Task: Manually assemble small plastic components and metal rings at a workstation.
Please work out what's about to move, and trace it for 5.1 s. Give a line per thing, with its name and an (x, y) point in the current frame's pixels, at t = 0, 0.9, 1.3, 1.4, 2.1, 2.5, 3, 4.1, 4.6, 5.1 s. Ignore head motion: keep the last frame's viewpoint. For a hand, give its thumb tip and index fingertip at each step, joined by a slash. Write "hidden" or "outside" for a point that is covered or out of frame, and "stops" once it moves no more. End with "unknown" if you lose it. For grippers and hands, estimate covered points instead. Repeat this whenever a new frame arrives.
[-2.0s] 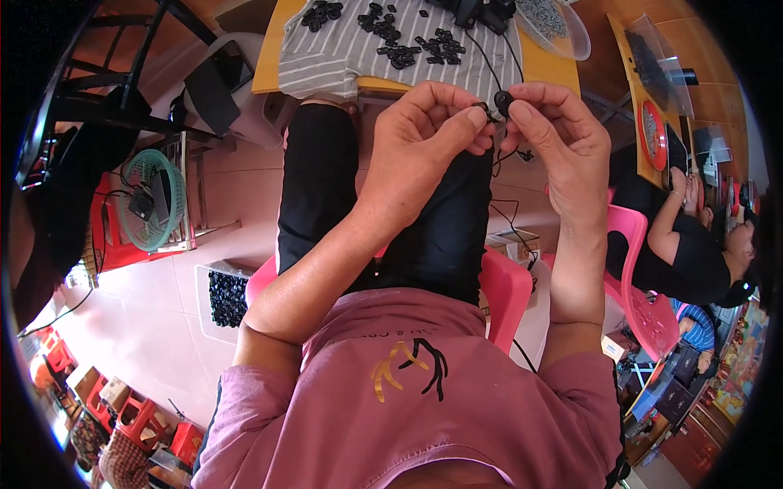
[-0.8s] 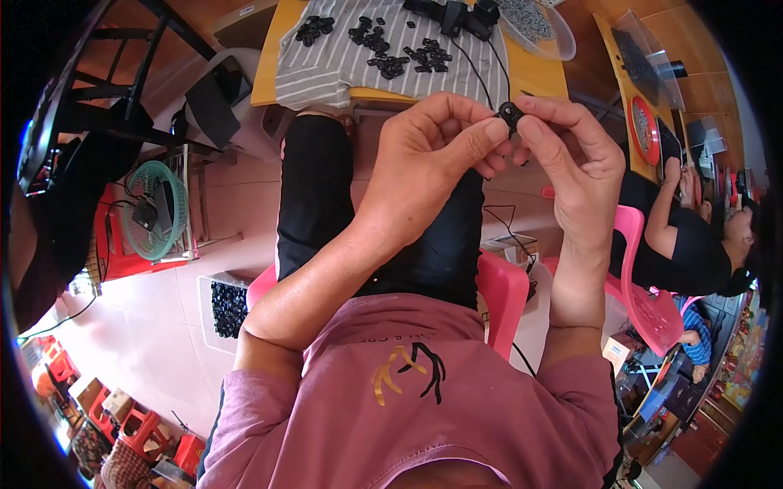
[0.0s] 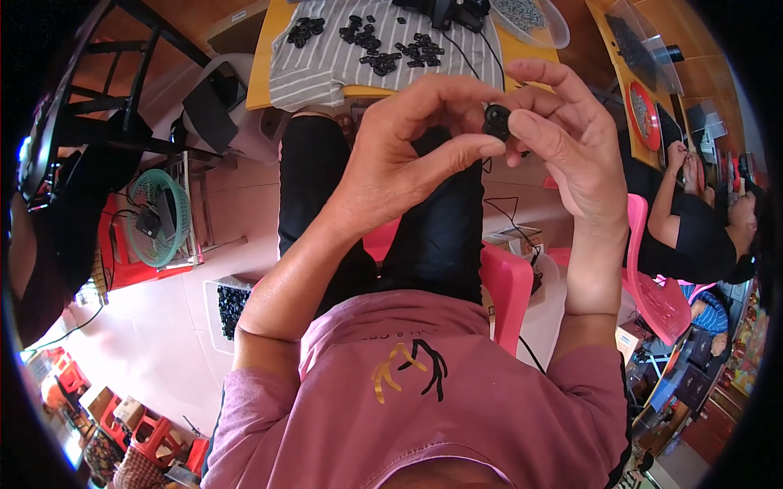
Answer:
black oval cord-lock housing: (497, 121) (457, 126) (439, 130) (428, 79) hidden (632, 10) outside outside outside outside
left hand: (485, 145)/(486, 96) (472, 154)/(457, 113) (450, 149)/(437, 119) (430, 110)/(414, 75) (399, 92)/(395, 78) (499, 124)/(505, 113) (513, 184)/(520, 188) (503, 195)/(512, 195) stops
right hand: (523, 116)/(508, 73) (476, 113)/(467, 131) (458, 115)/(454, 137) (445, 63)/(441, 83) unknown

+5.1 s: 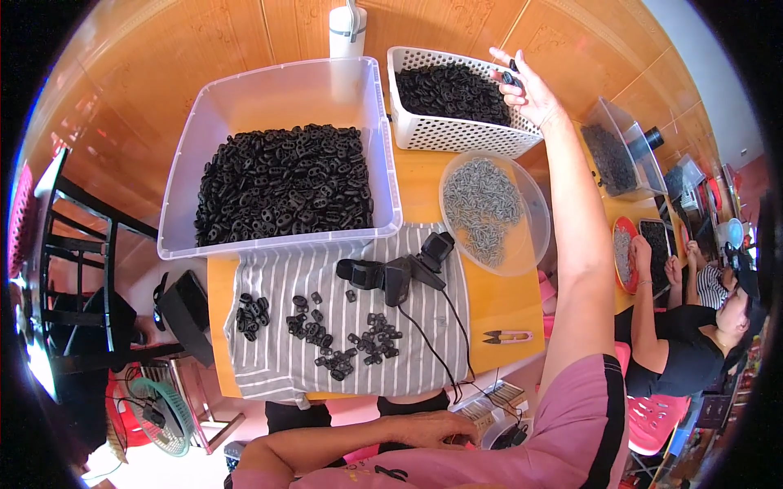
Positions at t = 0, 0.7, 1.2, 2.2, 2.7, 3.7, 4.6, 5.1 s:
small black plastic plunger: hidden hidden hidden (369, 347) (364, 348) (403, 483) (430, 394) (429, 391)
left hand: (465, 452)/(474, 444) (466, 454)/(474, 443) (465, 455)/(473, 444) (349, 407)/(351, 400) (352, 409)/(353, 401) (398, 484)/(396, 473) (426, 399)/(429, 391) (425, 396)/(428, 389)
right hand: (519, 53)/(492, 52) (496, 47)/(486, 55) (510, 214)/(513, 214) (383, 350)/(376, 342) (371, 351)/(370, 342) (418, 484)/(421, 481) (516, 235)/(517, 230) (508, 245)/(509, 241)

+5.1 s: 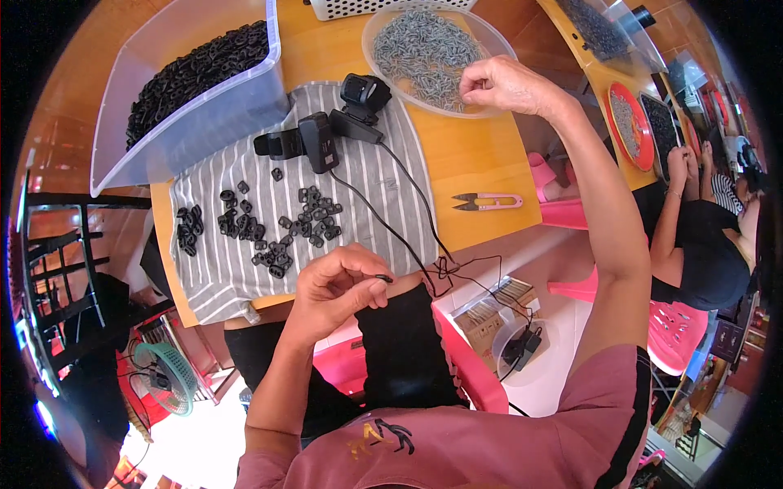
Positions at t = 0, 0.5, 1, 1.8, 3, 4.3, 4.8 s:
right hand: (472, 96)/(473, 93) (479, 88)/(479, 85) (481, 92)/(483, 89) (486, 86)/(487, 84) (482, 68)/(479, 66) (487, 73)/(486, 68) (489, 58)/(492, 56)

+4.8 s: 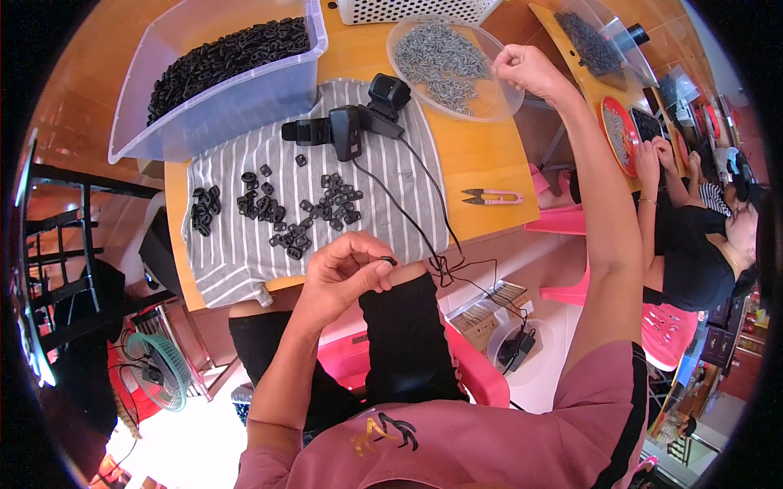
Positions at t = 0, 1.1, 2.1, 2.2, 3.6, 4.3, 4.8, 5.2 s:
small black plastic plunger: (389, 260) (382, 313) (344, 426) (345, 429) (373, 395) (335, 363) (348, 393) (356, 377)
small metal spring: hidden hidden (360, 428) (361, 432) hidden (346, 365) (353, 396) (350, 372)
left hand: (386, 267)/(386, 256) (372, 324)/(374, 305) (345, 436)/(340, 418) (346, 438)/(341, 420) (373, 407)/(373, 392) (328, 373)/(333, 352) (344, 403)/(348, 381) (357, 387)/(355, 373)
right hand: (495, 71)/(498, 70) (412, 294)/(409, 279) (363, 434)/(370, 416) (363, 438)/(372, 420) (390, 408)/(394, 406) (357, 362)/(361, 354) (365, 401)/(367, 395) (366, 376)/(373, 373)

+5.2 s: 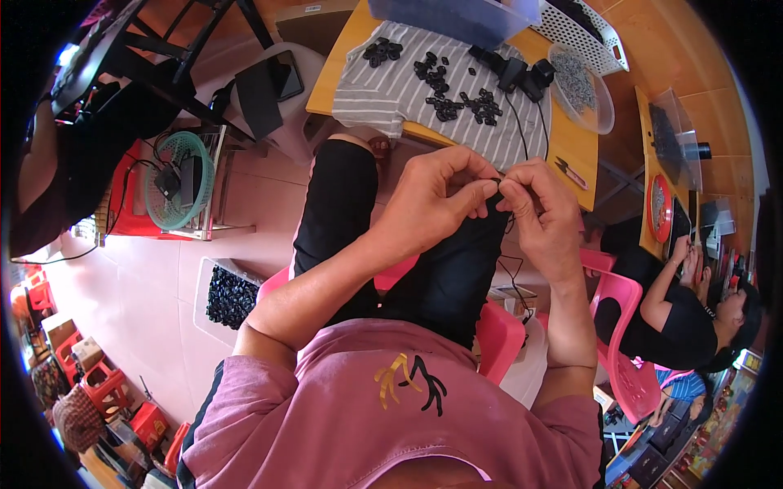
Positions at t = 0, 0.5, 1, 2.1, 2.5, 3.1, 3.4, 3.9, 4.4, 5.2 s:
small black plastic plunger: (497, 181) (481, 165) (471, 150) (425, 149) (427, 149) (427, 151) (426, 151) (426, 147) (424, 147) (458, 120)
small metal spring: (495, 174) (489, 165) hidden (432, 150) (434, 149) (433, 152) (433, 151) (432, 146) (432, 146) (467, 118)
left hand: (496, 187)/(493, 181) (479, 166)/(477, 163) (469, 151)/(468, 148) (421, 152)/(424, 148) (423, 151)/(424, 149) (424, 152)/(425, 150) (423, 152)/(424, 150) (420, 148)/(422, 145) (419, 148)/(421, 145) (451, 122)/(456, 114)
right hand: (503, 185)/(509, 186) (497, 166)/(501, 163) (481, 144)/(485, 146) (456, 92)/(459, 90) (450, 92)/(446, 84) (451, 71)/(453, 68) (454, 75)/(459, 71) (464, 73)/(469, 74) (448, 72)/(452, 70) (495, 93)/(487, 95)

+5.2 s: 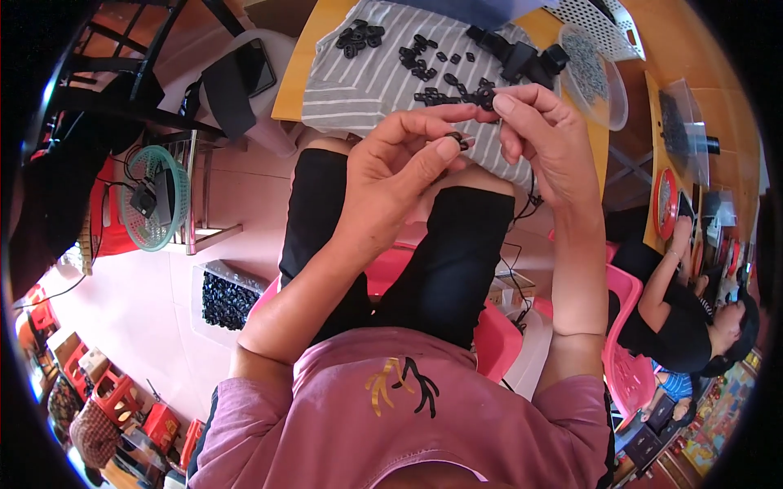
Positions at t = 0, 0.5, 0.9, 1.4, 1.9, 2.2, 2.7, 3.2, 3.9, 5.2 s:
small black plastic plunger: (458, 141) (511, 223) (547, 206) (532, 192) (551, 266) (569, 290) (586, 323) (582, 316) (571, 306) (556, 281)
small metal spring: (469, 138) (523, 224) (557, 212) (543, 194) (562, 266) (579, 291) (594, 323) hidden hidden hidden
black oval cord-lock housing: (488, 100) (529, 176) (550, 171) (557, 172) (577, 253) (599, 284) (605, 319) (593, 314) (582, 305) (567, 280)
left hand: (448, 144)/(454, 132) (504, 229)/(509, 207) (539, 214)/(541, 194) (524, 195)/(528, 181) (546, 267)/(552, 250) (563, 293)/(564, 279) (583, 326)/(582, 313) (577, 322)/(573, 308) (567, 315)/(565, 303) (550, 295)/(550, 276)
right hand: (506, 100)/(494, 99) (542, 198)/(541, 178) (560, 188)/(554, 173) (568, 186)/(566, 163) (584, 268)/(587, 255) (605, 297)/(608, 285) (605, 335)/(614, 323) (595, 326)/(607, 314) (585, 319)/(596, 307) (574, 295)/(582, 278)

